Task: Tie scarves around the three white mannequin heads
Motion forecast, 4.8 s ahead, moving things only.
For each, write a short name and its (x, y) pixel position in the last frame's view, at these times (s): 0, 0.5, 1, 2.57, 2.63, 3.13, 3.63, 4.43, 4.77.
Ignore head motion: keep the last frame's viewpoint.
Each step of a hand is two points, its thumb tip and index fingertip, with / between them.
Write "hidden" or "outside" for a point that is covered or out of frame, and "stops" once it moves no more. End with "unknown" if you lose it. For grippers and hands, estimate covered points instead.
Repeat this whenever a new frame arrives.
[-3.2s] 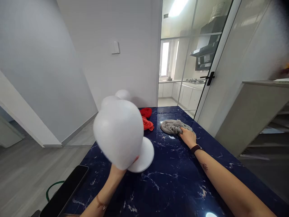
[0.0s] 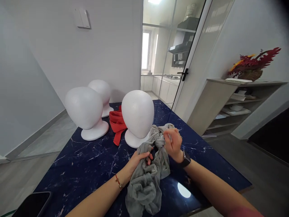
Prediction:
gray scarf: (150, 169) (158, 156) (162, 160) (157, 159) (156, 159) (161, 166) (158, 167) (157, 166) (154, 167)
left hand: (150, 153)/(153, 154) (147, 147)/(152, 155) (151, 164)/(156, 168) (153, 162)/(148, 144) (151, 159)/(147, 143) (150, 164)/(148, 169) (144, 154)/(144, 162) (144, 156)/(148, 157) (140, 152)/(147, 153)
right hand: (167, 135)/(163, 136) (175, 119)/(174, 119) (189, 115)/(188, 120) (163, 177)/(159, 186) (163, 177)/(158, 185) (171, 126)/(171, 125) unknown

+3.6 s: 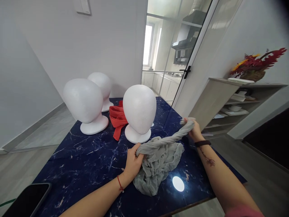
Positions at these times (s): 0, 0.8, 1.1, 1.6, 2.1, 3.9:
gray scarf: (159, 162) (158, 161) (154, 161) (187, 154) (174, 145) (172, 155)
left hand: (144, 149)/(145, 157) (145, 151)/(149, 152) (141, 147)/(147, 148) (141, 145)/(149, 150) (140, 144)/(151, 144) (93, 156)/(103, 148)

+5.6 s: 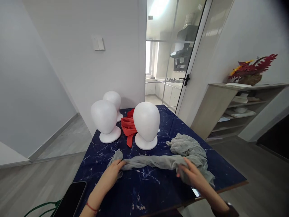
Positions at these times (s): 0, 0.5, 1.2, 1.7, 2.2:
gray scarf: (174, 160) (164, 181) (162, 140) (162, 84) (170, 137)
left hand: (114, 171)/(126, 164) outside/(169, 202) (105, 141)/(112, 150) (113, 109)/(113, 108) (130, 135)/(130, 135)
right hand: (179, 164)/(175, 160) (160, 191)/(151, 184) (198, 135)/(199, 141) (172, 81)/(170, 79) (162, 121)/(161, 120)

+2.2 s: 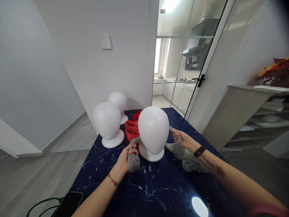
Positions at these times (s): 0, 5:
gray scarf: (181, 151) (174, 155)
left hand: (133, 143)/(133, 144) (155, 154)/(160, 165)
right hand: (172, 129)/(170, 128) (212, 119)/(209, 123)

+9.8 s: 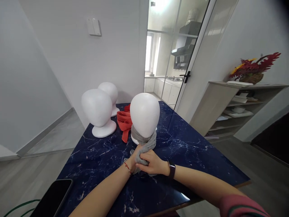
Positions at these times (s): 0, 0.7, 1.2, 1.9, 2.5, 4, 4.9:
gray scarf: (144, 147) (142, 151) (139, 156) (143, 156) (146, 153) (142, 152) (142, 148)
right hand: (138, 166)/(145, 166) (144, 153)/(145, 159) (140, 154)/(139, 160) (141, 158)/(140, 162) (155, 146)/(154, 149) (147, 153)/(145, 154) (146, 141)/(143, 140)

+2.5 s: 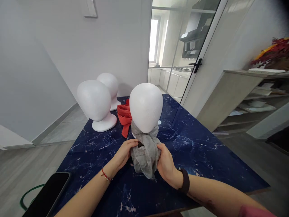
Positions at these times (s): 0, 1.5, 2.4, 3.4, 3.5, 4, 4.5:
gray scarf: (145, 151) (141, 148) (141, 145) (143, 141) (142, 141) (144, 138) (144, 149)
left hand: (139, 143)/(141, 142) (139, 140)/(140, 137) (141, 144)/(141, 142) (142, 147)/(136, 143) (140, 148)/(134, 145) (137, 144)/(133, 149) (137, 143)/(140, 143)
right hand: (156, 144)/(154, 147) (147, 149)/(145, 150) (145, 137)/(142, 136) (152, 136)/(150, 135) (154, 134)/(152, 134) (166, 126)/(164, 126) (148, 158)/(151, 159)

